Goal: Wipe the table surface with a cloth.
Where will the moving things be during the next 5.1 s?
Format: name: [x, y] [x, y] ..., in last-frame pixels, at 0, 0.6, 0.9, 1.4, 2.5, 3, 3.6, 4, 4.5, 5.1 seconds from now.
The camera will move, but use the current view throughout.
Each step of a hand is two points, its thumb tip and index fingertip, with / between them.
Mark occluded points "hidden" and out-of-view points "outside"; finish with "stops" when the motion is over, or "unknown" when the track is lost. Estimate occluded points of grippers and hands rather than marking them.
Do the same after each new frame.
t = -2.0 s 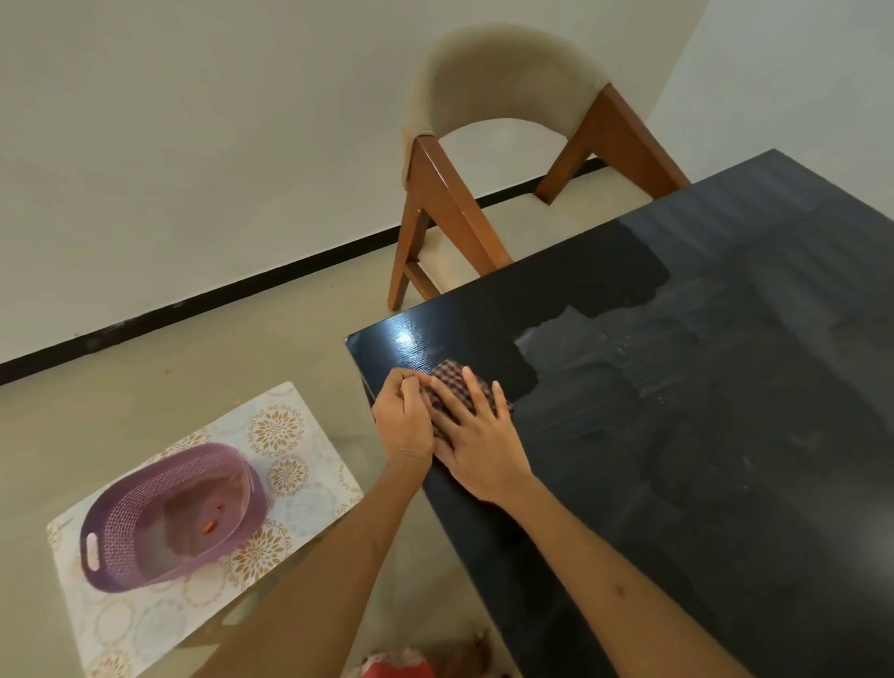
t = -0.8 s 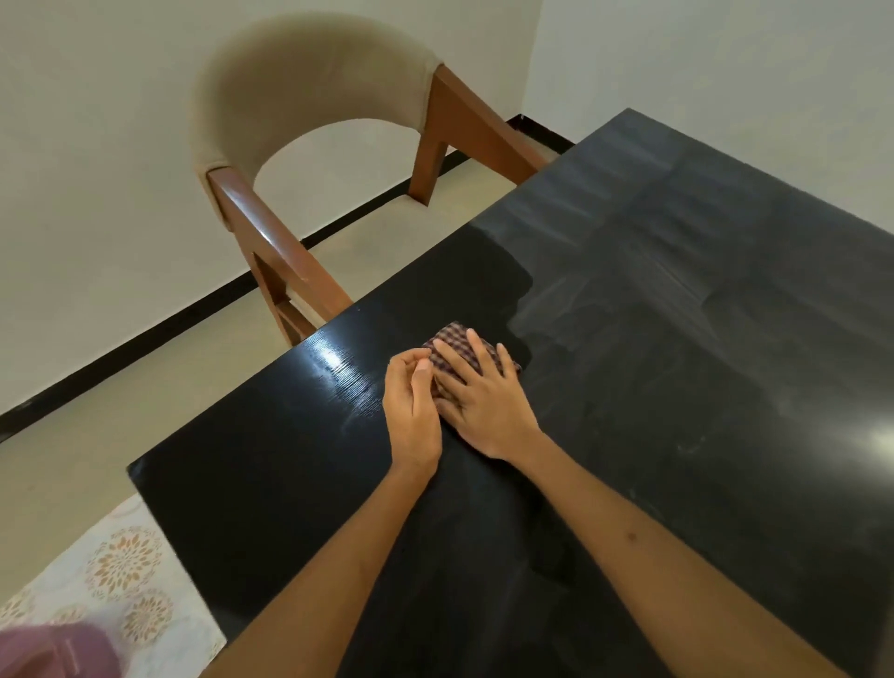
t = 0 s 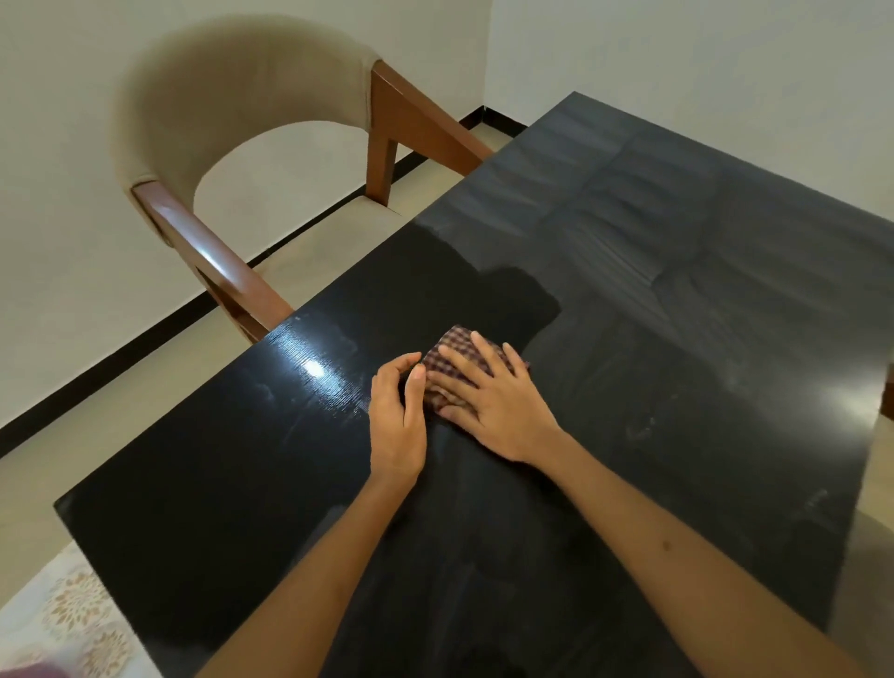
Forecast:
checkered maroon cloth: [469, 368] [503, 394] [559, 340] [483, 444] [400, 464] [369, 483] [207, 618] outside [374, 643] [539, 495]
left hand: [416, 368]/[421, 357] [437, 363]/[421, 329] [447, 361]/[431, 324] [401, 409]/[384, 367] [287, 503]/[272, 449] [215, 560]/[202, 502] [135, 634]/[122, 566] outside/[179, 579] [278, 659]/[268, 600] [429, 616]/[404, 559]
right hand: [446, 408]/[434, 375] [490, 434]/[476, 397] [537, 363]/[536, 332] [467, 489]/[454, 444] [368, 503]/[370, 450] [338, 518]/[339, 466] outside/[164, 635] outside outside/[339, 639] [512, 532]/[502, 477]

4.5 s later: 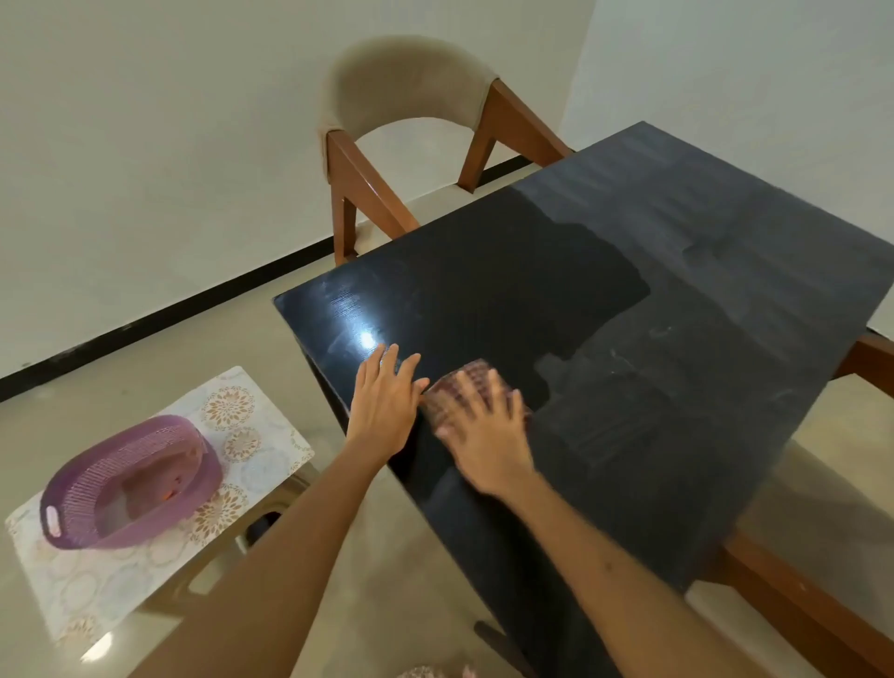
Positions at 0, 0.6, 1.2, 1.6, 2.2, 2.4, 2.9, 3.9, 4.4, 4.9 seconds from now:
checkered maroon cloth: [469, 398] [585, 347] [648, 310] [613, 343] [624, 383] [658, 361] [685, 408] [785, 386] [685, 500] [654, 489]
left hand: [419, 378]/[411, 357] [511, 378]/[496, 353] [561, 368]/[534, 348] [597, 370]/[567, 355] [607, 368]/[572, 350] [614, 368]/[581, 348] [639, 373]/[609, 351] [656, 396]/[625, 372] [634, 420]/[609, 388] [570, 445]/[551, 409]
right hand: [443, 431]/[444, 398] [564, 365]/[561, 335] [630, 323]/[626, 298] [598, 367]/[580, 345] [615, 415]/[593, 385] [652, 382]/[632, 356] [676, 440]/[653, 412] [770, 397]/[757, 371] [669, 536]/[650, 496] [635, 523]/[625, 480]

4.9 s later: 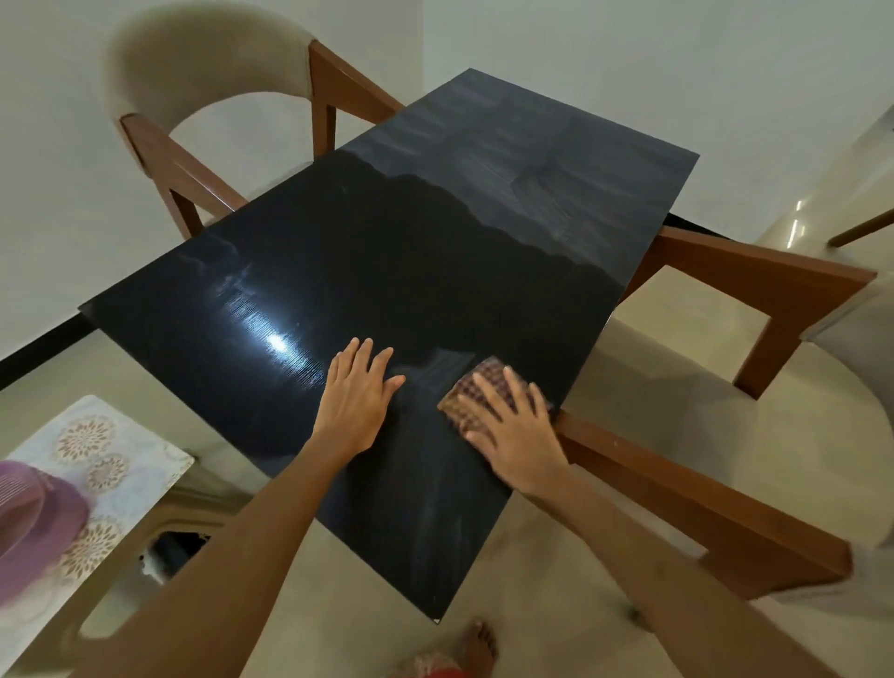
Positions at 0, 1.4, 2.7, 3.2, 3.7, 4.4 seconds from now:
checkered maroon cloth: [486, 397] [430, 347] [344, 490] [448, 492] [475, 536] [716, 463]
left hand: [397, 376]/[382, 349] [297, 397]/[282, 384] [267, 426]/[259, 399] [353, 410]/[344, 375] [412, 403]/[401, 368] [667, 328]/[650, 292]
right hand: [471, 431]/[465, 398] [409, 369]/[407, 338] [325, 537]/[312, 500] [436, 532]/[428, 489] [461, 559]/[463, 518] [722, 480]/[712, 437]

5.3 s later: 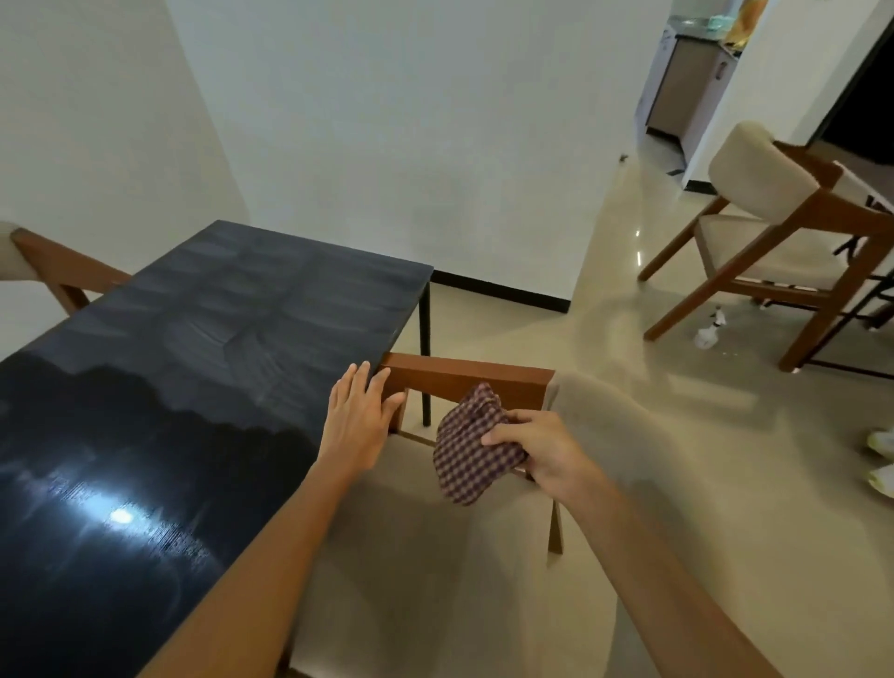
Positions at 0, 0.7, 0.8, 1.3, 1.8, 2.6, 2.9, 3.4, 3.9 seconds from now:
checkered maroon cloth: [476, 445] [573, 354] [559, 348] [493, 295] [461, 226] [339, 192] [294, 192] [241, 197] [161, 259]
left hand: [397, 392]/[382, 369] [497, 339]/[473, 324] [488, 340]/[464, 323] [433, 316]/[407, 309] [408, 266]/[382, 265] [306, 236]/[283, 238] [265, 233]/[240, 238] [235, 252]/[215, 264] [189, 316]/[177, 330]
right hand: [476, 442]/[483, 420] [583, 350]/[563, 336] [572, 343]/[553, 330] [495, 279]/[485, 284] [463, 217]/[448, 220] [341, 188]/[332, 191] [295, 186]/[290, 196] [243, 193]/[231, 196] [156, 254]/[152, 258]

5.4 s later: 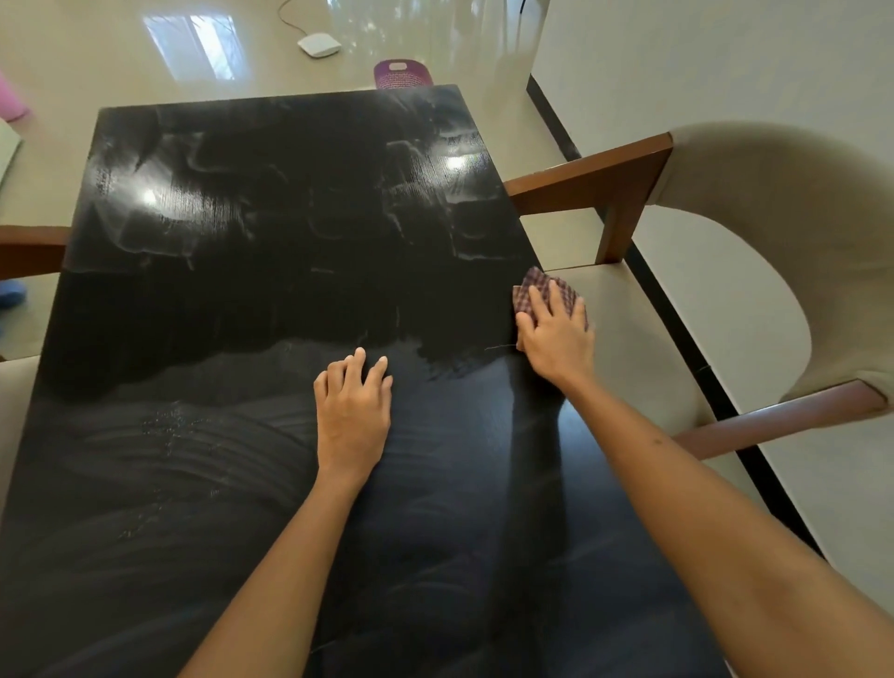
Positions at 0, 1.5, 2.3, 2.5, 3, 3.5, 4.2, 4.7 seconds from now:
checkered maroon cloth: [548, 301] [577, 404] [560, 461] [637, 483] [480, 554] [661, 558] [656, 637] outside
left hand: [381, 379]/[374, 361] [368, 455]/[356, 435] [366, 507]/[351, 483] [370, 547]/[358, 516] [372, 553]/[358, 523] stops
right hand: [522, 313]/[534, 287] [548, 416]/[561, 378] [528, 478]/[538, 431] [601, 489]/[619, 447] [457, 598]/[452, 527] [623, 564]/[636, 514] [621, 655]/[628, 584] outside

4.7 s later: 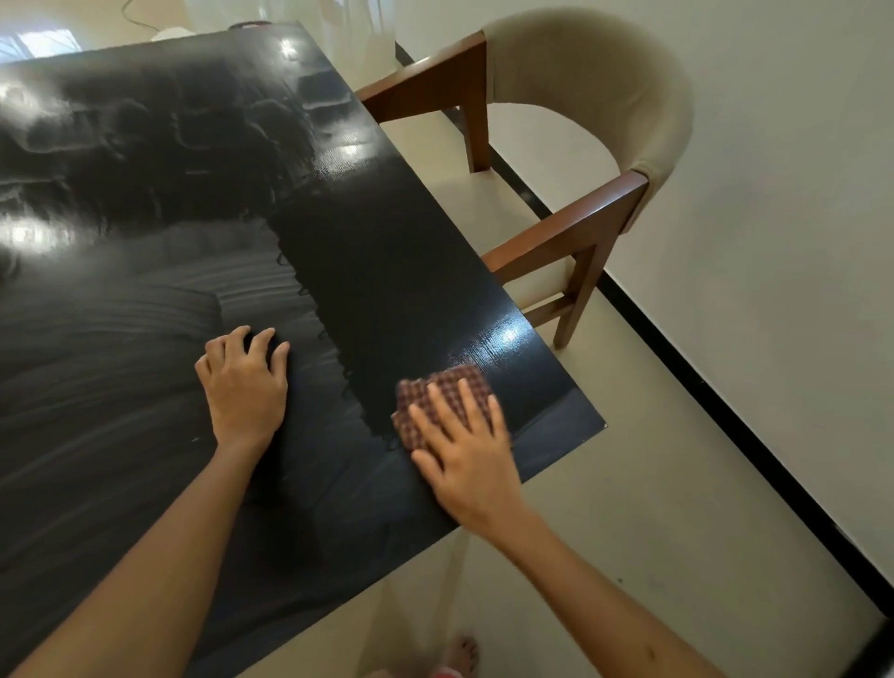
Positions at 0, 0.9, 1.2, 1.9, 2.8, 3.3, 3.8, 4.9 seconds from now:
checkered maroon cloth: [446, 411] [537, 438] [465, 489] [339, 327] [116, 250] [269, 240] [203, 274] [299, 311]
left hand: [279, 346]/[262, 333] [280, 344]/[261, 332] [280, 345]/[262, 333] [153, 349]/[140, 329] [92, 350]/[85, 332] [86, 346]/[86, 332] [79, 358]/[79, 340] [74, 362]/[75, 346]
right hand: [417, 449]/[414, 406] [509, 462]/[513, 425] [426, 531]/[432, 478] [310, 330]/[313, 309] [76, 277]/[78, 249] [224, 246]/[248, 221] [164, 293]/[169, 264] [261, 324]/[274, 291]

